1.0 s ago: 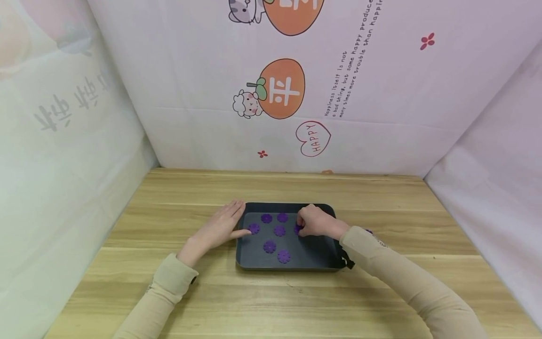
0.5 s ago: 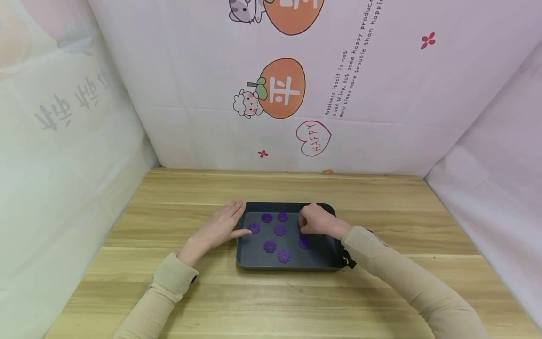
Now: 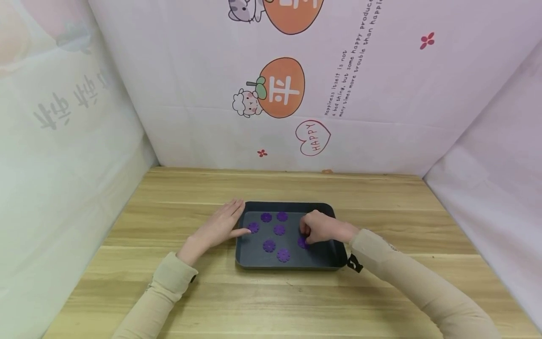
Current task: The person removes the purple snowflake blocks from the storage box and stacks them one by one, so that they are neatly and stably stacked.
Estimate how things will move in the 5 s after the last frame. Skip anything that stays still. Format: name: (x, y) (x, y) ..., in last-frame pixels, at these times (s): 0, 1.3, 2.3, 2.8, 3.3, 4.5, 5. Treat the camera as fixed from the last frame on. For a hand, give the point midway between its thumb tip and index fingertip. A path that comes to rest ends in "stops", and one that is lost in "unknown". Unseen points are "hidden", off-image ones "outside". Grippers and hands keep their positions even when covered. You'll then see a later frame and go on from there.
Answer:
purple snowflake block: (302, 242) (302, 243) (312, 232) (320, 227) (332, 222) (353, 224) (362, 227)
right hand: (310, 238) (309, 243) (320, 232) (328, 227) (339, 223) (361, 227) (369, 230)

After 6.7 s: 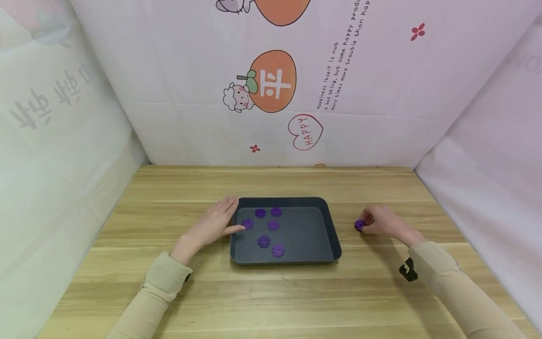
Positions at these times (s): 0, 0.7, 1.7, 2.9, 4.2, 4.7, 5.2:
right hand: (368, 227) (367, 226) (360, 215) (324, 207) (294, 212) (287, 214) (285, 214)

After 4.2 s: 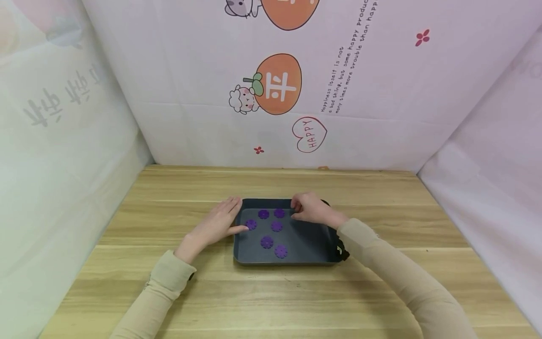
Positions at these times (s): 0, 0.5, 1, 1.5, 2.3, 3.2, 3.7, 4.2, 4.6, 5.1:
purple snowflake block: (279, 214) (279, 214) (279, 214) (278, 213) (281, 215) (284, 216) (285, 217) (285, 218) (289, 217) (296, 215)
right hand: (297, 213) (291, 215) (288, 215) (287, 216) (290, 218) (290, 216) (291, 217) (291, 218) (295, 217) (303, 214)

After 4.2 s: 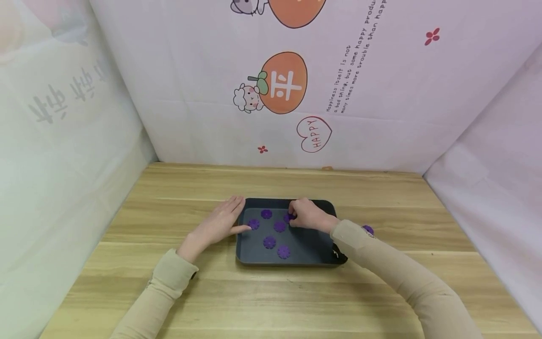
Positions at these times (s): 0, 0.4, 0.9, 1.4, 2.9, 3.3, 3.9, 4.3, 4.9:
purple snowflake block: (289, 218) (292, 217) (300, 216) (309, 212) (344, 213) (352, 217) (360, 221) (365, 225) (367, 227)
right hand: (295, 219) (299, 218) (306, 215) (318, 213) (351, 215) (359, 219) (367, 224) (372, 228) (375, 231)

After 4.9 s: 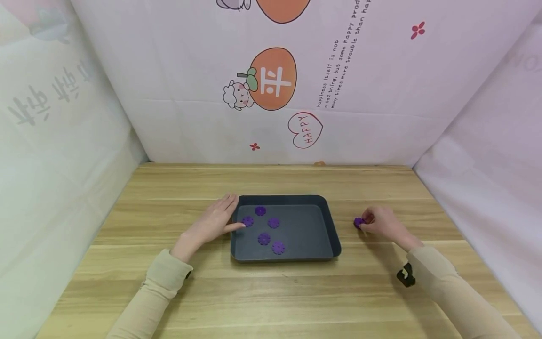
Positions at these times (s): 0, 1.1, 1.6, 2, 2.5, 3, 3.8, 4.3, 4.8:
right hand: (367, 224) (368, 224) (361, 217) (352, 211) (339, 208) (324, 208) (304, 212) (296, 213) (288, 213)

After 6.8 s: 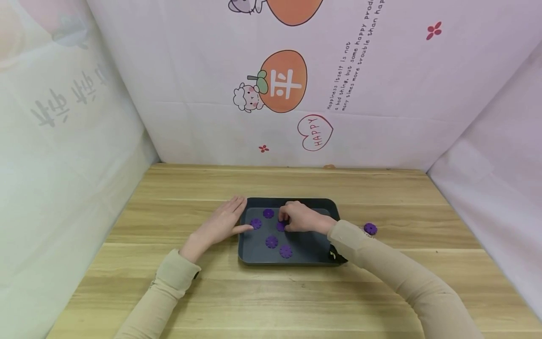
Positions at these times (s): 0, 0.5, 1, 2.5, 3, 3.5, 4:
purple snowflake block: (281, 226) (279, 230) (279, 229) (280, 228) (292, 221) (305, 219) (320, 216)
right hand: (289, 225) (289, 227) (286, 230) (287, 229) (298, 223) (312, 221) (328, 220)

